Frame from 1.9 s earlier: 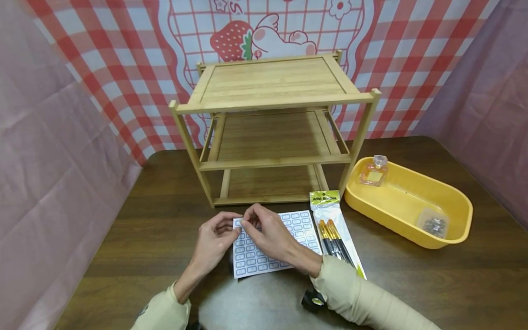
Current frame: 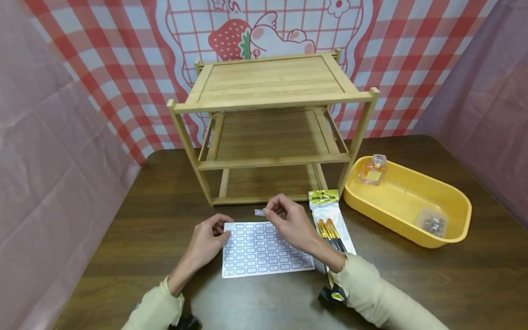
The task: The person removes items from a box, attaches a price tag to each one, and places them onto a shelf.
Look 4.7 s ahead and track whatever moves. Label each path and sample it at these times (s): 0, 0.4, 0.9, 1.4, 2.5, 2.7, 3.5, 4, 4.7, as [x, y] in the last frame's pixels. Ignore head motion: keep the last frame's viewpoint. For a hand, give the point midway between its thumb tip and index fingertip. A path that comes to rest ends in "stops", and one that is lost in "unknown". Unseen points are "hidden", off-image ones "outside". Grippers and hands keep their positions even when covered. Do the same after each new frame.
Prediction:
small blue-bordered price sticker: [259, 213] [264, 212] [269, 214] [268, 217] [274, 221] [279, 222] [297, 225] [308, 233] [317, 237]
left hand: [236, 228] [236, 229] [237, 227] [257, 220] [275, 222] [279, 222] [297, 226] [306, 232] [315, 236]
right hand: [270, 211] [275, 211] [280, 212] [279, 216] [285, 220] [290, 220] [307, 225] [317, 230] [326, 232]

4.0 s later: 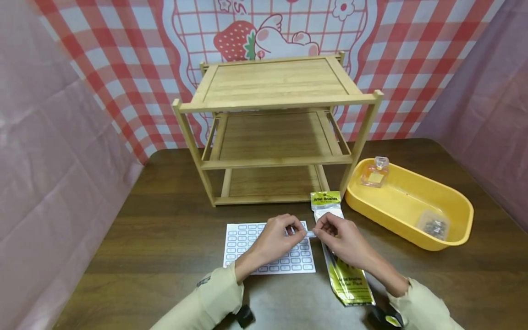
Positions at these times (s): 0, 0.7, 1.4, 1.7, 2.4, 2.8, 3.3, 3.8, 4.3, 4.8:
small blue-bordered price sticker: [310, 234] [319, 238] [327, 241] [330, 243] [335, 246] stops
left hand: [308, 233] [317, 237] [325, 240] [328, 242] [334, 246] stops
right hand: [319, 231] [328, 233] [335, 236] [339, 238] [343, 242] stops

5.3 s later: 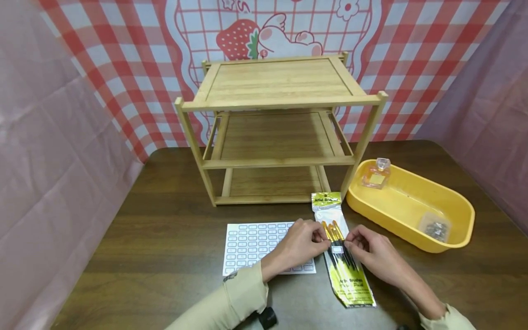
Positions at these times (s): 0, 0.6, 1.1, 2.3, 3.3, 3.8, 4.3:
small blue-bordered price sticker: [337, 249] [337, 249] [337, 249] [338, 251] [339, 244] [339, 245] [336, 239]
pack of artist brushes: [337, 245] [337, 245] [337, 245] [337, 247] [338, 238] [340, 238] [339, 232]
left hand: [331, 242] [322, 225] [319, 219] [319, 221] [326, 209] [331, 208] [329, 201]
right hand: [350, 241] [353, 235] [353, 234] [353, 237] [358, 226] [360, 225] [350, 240]

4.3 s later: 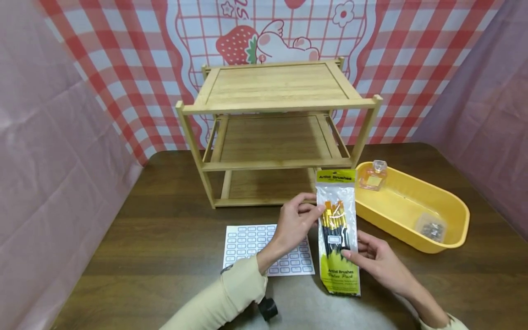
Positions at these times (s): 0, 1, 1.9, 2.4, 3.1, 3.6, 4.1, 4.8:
small blue-bordered price sticker: [334, 239] [333, 231] [342, 218] [341, 214] [339, 203] [338, 193] [340, 181] [336, 158]
pack of artist brushes: [337, 233] [336, 223] [345, 209] [344, 204] [343, 192] [343, 181] [345, 168] [342, 144]
left hand: [327, 202] [317, 196] [252, 183] [221, 177] [197, 164] [202, 161] [206, 161] [207, 161]
right hand: [347, 241] [344, 236] [354, 225] [352, 222] [350, 211] [349, 202] [349, 189] [345, 165]

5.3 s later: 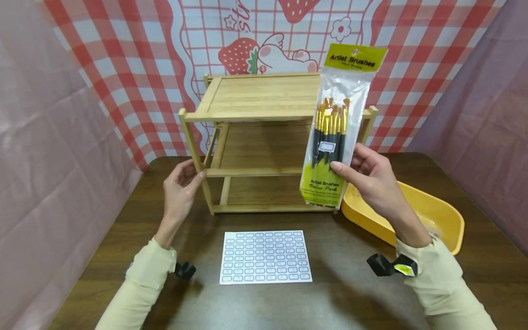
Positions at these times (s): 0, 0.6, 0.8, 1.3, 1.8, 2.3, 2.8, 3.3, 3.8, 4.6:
small blue-bordered price sticker: [327, 147] [315, 125] [311, 117] [305, 103] [299, 84] [294, 71] [290, 61] [287, 60] [286, 63] [282, 75]
pack of artist brushes: [333, 132] [322, 107] [319, 99] [312, 84] [305, 65] [299, 53] [295, 46] [291, 48] [290, 57] [285, 71]
right hand: [336, 155] [326, 137] [322, 131] [316, 116] [310, 98] [306, 87] [303, 79] [299, 75] [300, 74] [294, 85]

